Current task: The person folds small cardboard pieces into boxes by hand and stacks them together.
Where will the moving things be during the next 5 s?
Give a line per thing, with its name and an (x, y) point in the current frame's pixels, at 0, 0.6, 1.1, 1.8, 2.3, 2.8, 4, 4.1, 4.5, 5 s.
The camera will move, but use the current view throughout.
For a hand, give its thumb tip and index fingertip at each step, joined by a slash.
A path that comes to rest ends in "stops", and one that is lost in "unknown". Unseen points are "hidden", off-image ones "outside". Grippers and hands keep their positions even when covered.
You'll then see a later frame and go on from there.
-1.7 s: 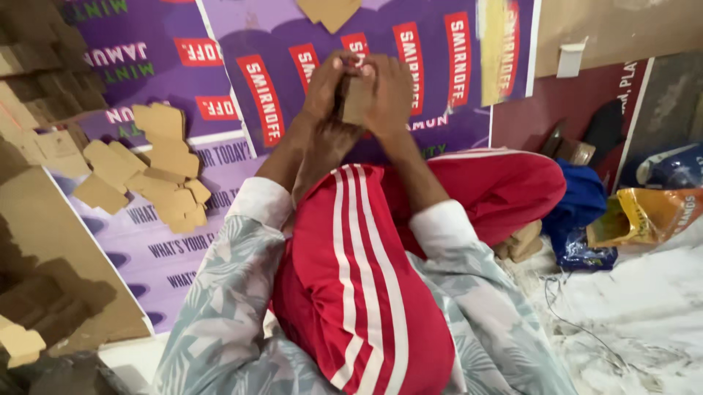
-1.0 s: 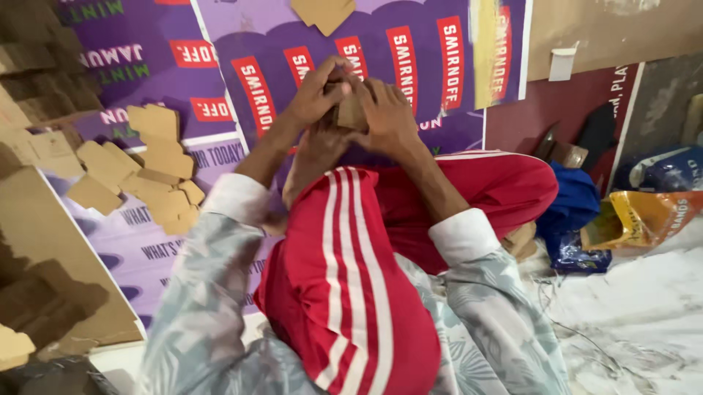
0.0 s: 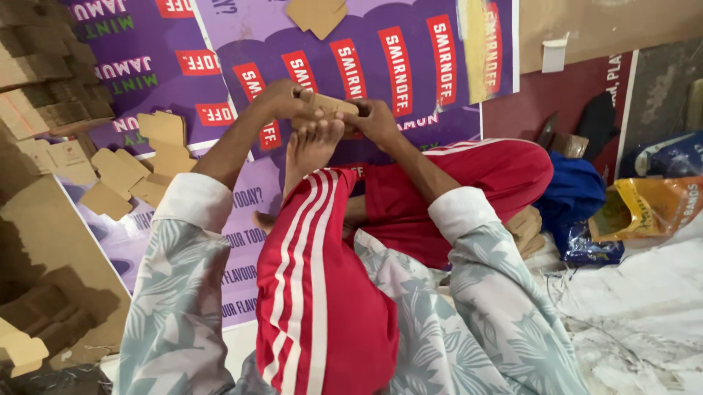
thin stack of flat cardboard blanks: (316, 15) outside outside (383, 0) (383, 3) (378, 3) (367, 6) stops
left hand: (317, 114)/(308, 108) (283, 20)/(279, 15) (332, 21)/(327, 15) (370, 60)/(378, 17) (369, 65)/(378, 19) (372, 65)/(377, 18) (367, 67)/(382, 13) (366, 68)/(381, 13) (367, 69)/(382, 16) (360, 55)/(358, 19)
right hand: (341, 116)/(342, 106) (298, 29)/outside outside (502, 57)/(507, 22) (539, 91)/(560, 52) (527, 90)/(562, 46) (434, 56)/(417, 5) (434, 56)/(418, 5) (438, 30)/outside unknown

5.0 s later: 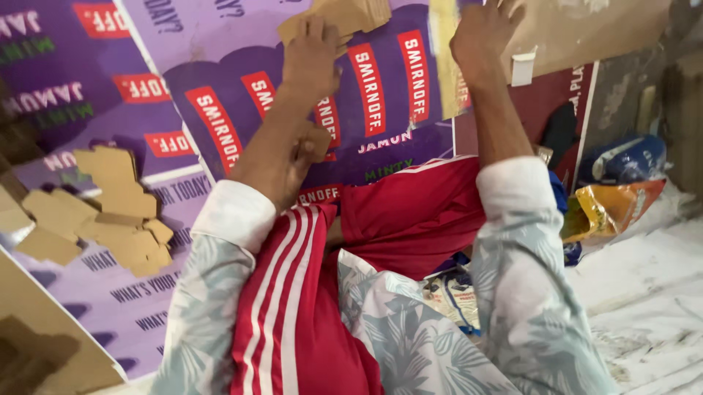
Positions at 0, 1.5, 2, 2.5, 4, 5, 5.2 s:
thin stack of flat cardboard blanks: (337, 16) (294, 27) (285, 39) (266, 53) (314, 79) (303, 79) (309, 87)
left hand: (334, 66)/(330, 28) (248, 56)/(251, 57) (242, 66)/(229, 70) (247, 71)/(253, 67) (314, 76)/(314, 69) (294, 84)/(289, 63) (290, 89)/(291, 70)

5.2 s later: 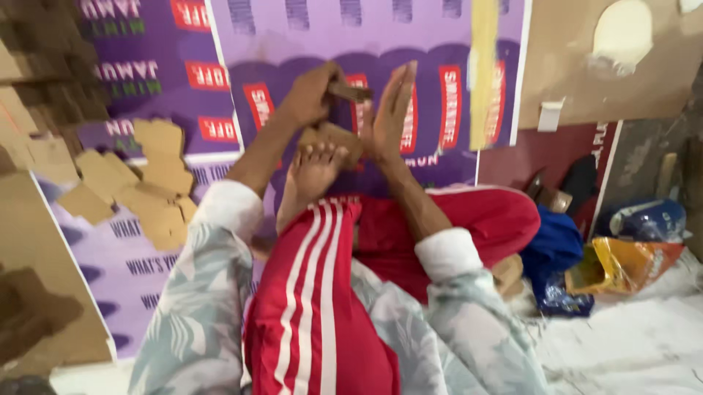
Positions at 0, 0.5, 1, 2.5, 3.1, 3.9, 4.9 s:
thick stack of folded cardboard boxes: (333, 143) (333, 143) (362, 128) (357, 132) (360, 128) (531, 38) (684, 305)
thin stack of flat cardboard blanks: (349, 92) (364, 71) (366, 76) hidden hidden hidden hidden
left hand: (332, 91)/(337, 74) (327, 129)/(327, 108) (342, 132)/(327, 121) (337, 102)/(344, 100) (340, 96)/(344, 99) (372, 143)/(376, 143) (421, 206)/(422, 186)
right hand: (350, 103)/(372, 69) (375, 82)/(379, 76) (372, 85)/(377, 81) (383, 96)/(367, 100) (360, 123)/(372, 86) (432, 61)/(453, 51) (700, 361)/outside

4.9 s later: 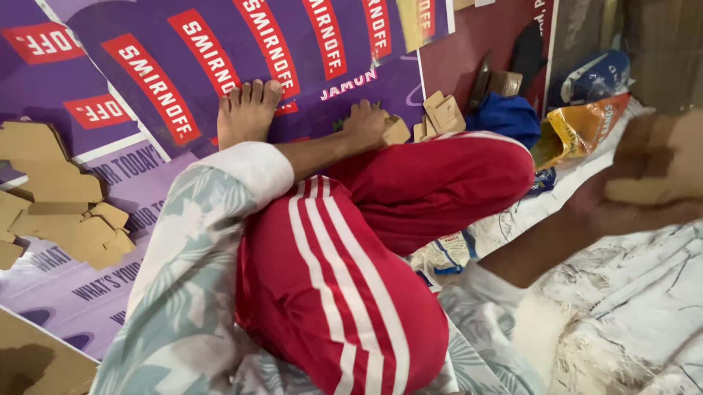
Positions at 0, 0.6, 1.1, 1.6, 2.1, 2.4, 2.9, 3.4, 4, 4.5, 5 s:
thick stack of folded cardboard boxes: (662, 159) (628, 124) outside outside outside outside outside outside (384, 84) (379, 112) (398, 136)
small bunch of folded cardboard pieces: (394, 132) (358, 33) (271, 17) outside stops
left hand: (390, 141)/(384, 120) (371, 55)/(355, 3) (263, 31)/(251, 4) (195, 137)/(177, 118) (125, 211)/(94, 201) (86, 220)/(49, 215) (93, 228)/(57, 228) (105, 242)/(75, 244) (104, 272)/(76, 276) (347, 113)/(336, 108) (385, 145)/(378, 139)
right hand: (684, 205)/(702, 162) (648, 142)/(658, 104) outside outside outside (92, 29)/outside (40, 8)/outside outside (380, 85)/(390, 69) (364, 134)/(373, 127) (371, 137)/(378, 133)

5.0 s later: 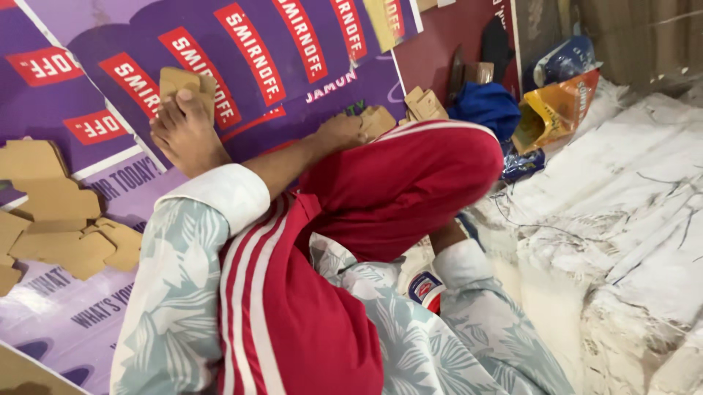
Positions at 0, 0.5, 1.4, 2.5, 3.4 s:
thick stack of folded cardboard boxes: (375, 123) (353, 115) (152, 117) (173, 20) (199, 43)
left hand: (363, 133)/(355, 129) (357, 127)/(353, 128) (144, 131)/(128, 113) (183, 46)/(145, 6) (194, 65)/(168, 29)
right hand: (350, 129)/(356, 124) (489, 110)/(489, 107) (189, 119)/(175, 106) (193, 41)/outside (213, 28)/(207, 19)

